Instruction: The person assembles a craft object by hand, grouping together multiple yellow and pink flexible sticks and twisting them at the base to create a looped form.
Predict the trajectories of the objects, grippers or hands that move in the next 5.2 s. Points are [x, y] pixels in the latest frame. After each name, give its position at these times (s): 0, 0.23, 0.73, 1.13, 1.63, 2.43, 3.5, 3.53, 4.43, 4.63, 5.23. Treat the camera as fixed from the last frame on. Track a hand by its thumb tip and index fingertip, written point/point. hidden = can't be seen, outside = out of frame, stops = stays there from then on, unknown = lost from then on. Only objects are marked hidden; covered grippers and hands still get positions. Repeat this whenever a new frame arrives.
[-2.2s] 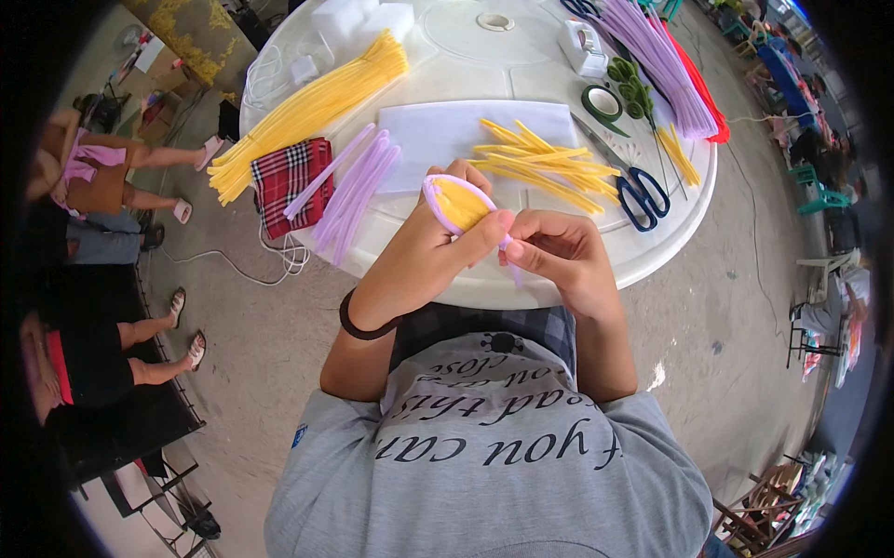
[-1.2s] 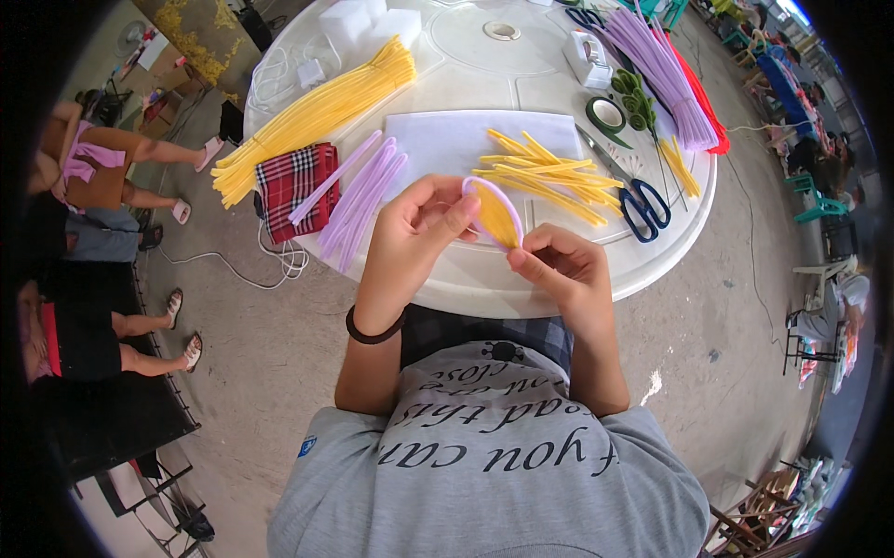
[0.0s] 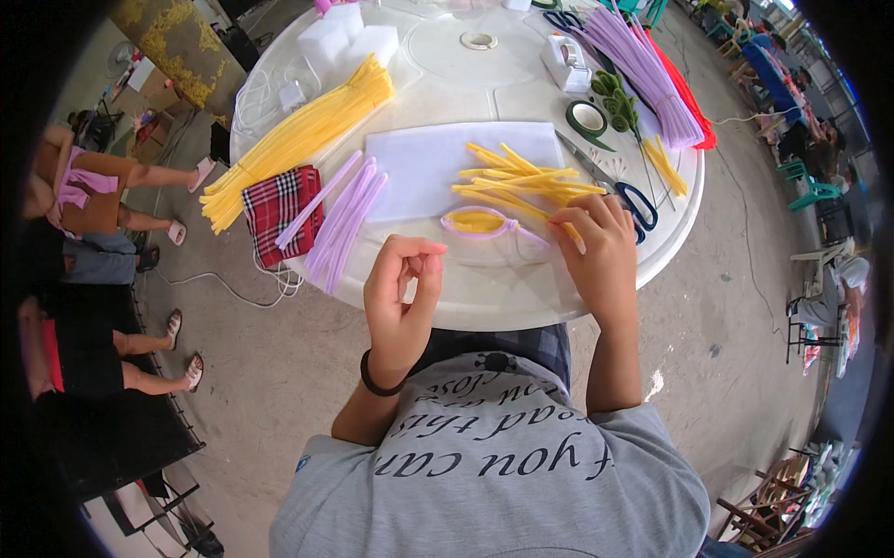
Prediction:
short yellow pipe cleaner: [517, 204] [515, 208] [486, 239] [483, 261] [505, 293] [498, 270] [487, 261] [487, 261] [483, 254] [481, 252] [478, 249]
left hand: [434, 259]/[438, 250] [438, 259]/[441, 252] [490, 266]/[499, 242] [478, 260]/[482, 261] [481, 262]/[488, 258] [493, 266]/[499, 248] [464, 247]/[472, 243] [464, 246]/[472, 242] [461, 245]/[468, 236] [458, 242]/[465, 233] [449, 235]/[456, 228]
right hand: [558, 227]/[564, 218] [562, 225]/[568, 219] [521, 285]/[522, 279] [536, 259]/[534, 245] [519, 326]/[507, 312] [511, 294]/[512, 284] [511, 284]/[521, 279] [511, 284]/[520, 278] [516, 277]/[522, 276] [516, 274]/[520, 274] [516, 273]/[521, 255]

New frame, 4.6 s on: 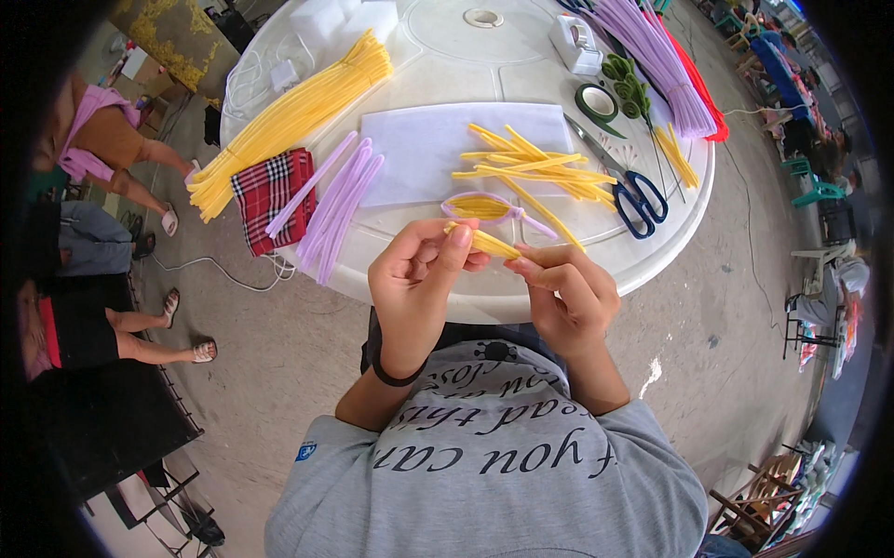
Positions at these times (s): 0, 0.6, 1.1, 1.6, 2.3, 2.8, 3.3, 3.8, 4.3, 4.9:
short yellow pipe cleaner: [485, 241] [484, 234] [480, 235] [463, 225] [464, 234] [482, 257] [496, 257] stops
short yellow pipe cleaner: [543, 211] [543, 211] [543, 211] hidden hidden [536, 207] [571, 216] [527, 269] [541, 274] [527, 270]
left hand: [460, 231]/[467, 221] [450, 223]/[458, 215] [453, 219]/[464, 217] [432, 210]/[439, 209] [435, 226]/[432, 219] [460, 255]/[453, 244] [462, 246]/[462, 234] [478, 237]/[489, 233] [491, 249]/[503, 241] [504, 242]/[512, 215]
right hand: [521, 265]/[525, 266] [521, 263]/[527, 245] [521, 262]/[524, 246] [506, 241]/[506, 224] [498, 240]/[499, 228] [566, 235]/[575, 226] [619, 254]/[625, 245] [554, 327]/[549, 285] [578, 275]/[543, 272] [537, 266]/[529, 286]

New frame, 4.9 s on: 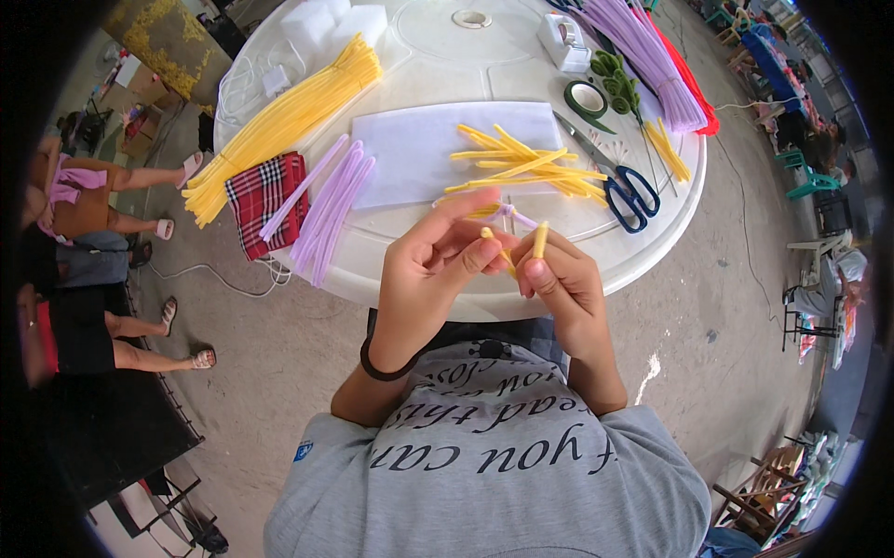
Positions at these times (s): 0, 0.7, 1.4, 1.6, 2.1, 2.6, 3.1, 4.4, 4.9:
short yellow pipe cleaner: [517, 265] [509, 260] [497, 240] [492, 245] [491, 252] [477, 235] [485, 255] stops
short yellow pipe cleaner: hidden hidden hidden hidden hidden hidden hidden [654, 249] [546, 261]
left hand: [494, 239]/[501, 212] [495, 250]/[498, 232] [461, 234]/[461, 219] [457, 237]/[459, 225] [453, 250]/[455, 236] [415, 236]/[412, 212] [450, 272]/[459, 250] [493, 226]/[495, 189] [468, 235]/[487, 225]
right hand: [528, 262]/[521, 283] [508, 275]/[508, 290] [513, 269]/[531, 250] [524, 268]/[530, 256] [533, 260]/[530, 256] [521, 251]/[517, 244] [531, 241]/[535, 222] [652, 246]/[630, 207] [613, 273]/[563, 266]

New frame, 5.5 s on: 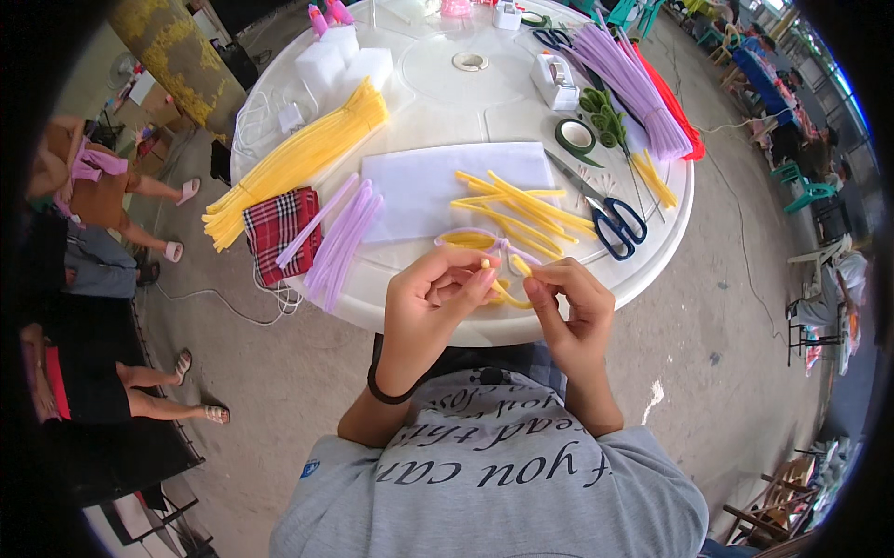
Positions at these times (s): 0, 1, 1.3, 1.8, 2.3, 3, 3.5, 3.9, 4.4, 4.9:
short yellow pipe cleaner: [483, 284] [483, 284] [483, 284] [483, 284] [483, 284] [476, 277] [472, 271] [538, 251] [500, 320] [505, 304]
short yellow pipe cleaner: [513, 297] [497, 275] [481, 264] [478, 261] [472, 255] [480, 303] [469, 303] [471, 300] [483, 320] [493, 302]
left hand: [486, 278]/[488, 256] [473, 267]/[476, 256] [456, 252]/[462, 247] [453, 248]/[459, 243] [447, 253]/[452, 240] [480, 299]/[471, 288] [470, 299]/[465, 291] [478, 293]/[469, 280] [491, 301]/[487, 279] [496, 288]/[488, 262]
right hand: [531, 284]/[530, 277] [509, 293]/[517, 274] [502, 292]/[510, 280] [513, 284]/[513, 278] [512, 267]/[507, 256] [492, 286]/[496, 268] [508, 281]/[510, 272] [570, 280]/[581, 267] [526, 307]/[513, 299] [508, 287]/[513, 256]

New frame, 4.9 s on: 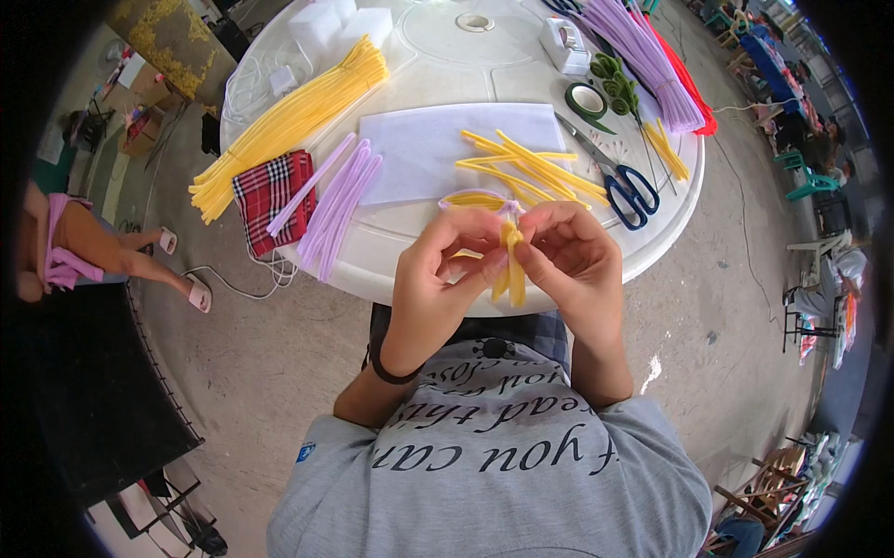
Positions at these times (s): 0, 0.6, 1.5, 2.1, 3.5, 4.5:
short yellow pipe cleaner: [517, 272] [512, 269] [514, 252] [502, 243] [509, 266] [511, 262]
short yellow pipe cleaner: [503, 269] [508, 270] [511, 254] [493, 246] [487, 260] [489, 260]
left hand: [506, 254]/[498, 226] [505, 257]/[498, 236] [506, 263]/[507, 228] [499, 246]/[496, 230] [500, 260]/[480, 213] [497, 270]/[493, 253]
right hand: [520, 253]/[526, 220] [523, 256]/[540, 227] [516, 246]/[526, 222] [515, 249]/[528, 214] [508, 244]/[513, 241] [517, 241]/[516, 237]

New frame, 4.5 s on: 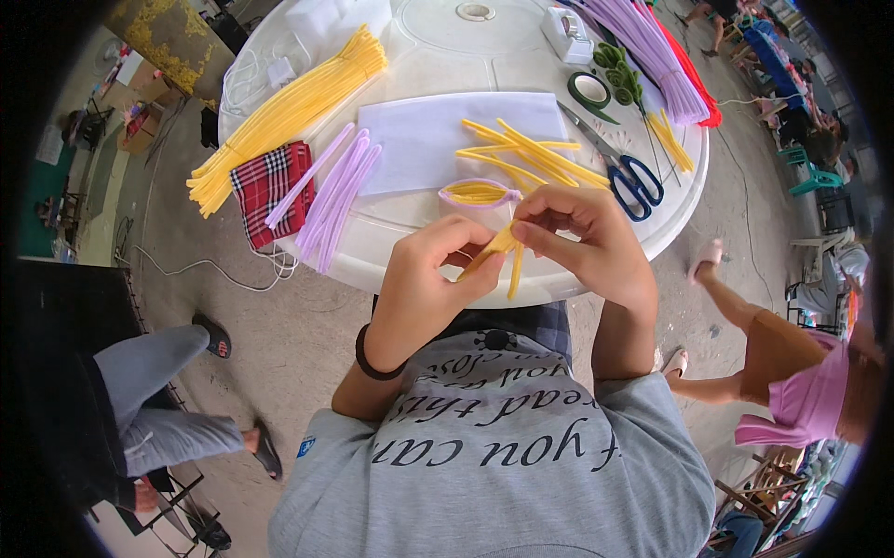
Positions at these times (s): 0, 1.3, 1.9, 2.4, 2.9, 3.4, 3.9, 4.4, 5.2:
short yellow pipe cleaner: [445, 237] [445, 237] [445, 237] [445, 237] [445, 237] [445, 237] [445, 237] [493, 267] [522, 265]
short yellow pipe cleaner: [513, 252] [511, 269] [519, 262] [521, 258] [513, 255] [489, 290] [441, 279] [388, 261] [492, 264]
short yellow pipe cleaner: [490, 251] [499, 269] [497, 261] [499, 258] [489, 249] [472, 292] [437, 275] [381, 257] [486, 266]
left hand: [499, 261]/[494, 244] [503, 275]/[519, 286] [499, 290]/[492, 283] [496, 290]/[481, 272] [491, 289]/[468, 296] [464, 287]/[473, 275] [441, 269]/[462, 301] [396, 251]/[421, 275] [495, 272]/[515, 278]
right hand: [519, 232]/[518, 227] [515, 244]/[520, 242] [529, 237]/[534, 238] [533, 230]/[537, 231] [532, 224]/[531, 224] [498, 263]/[502, 261] [486, 233]/[481, 215] [530, 251]/[532, 241] [535, 250]/[539, 217]

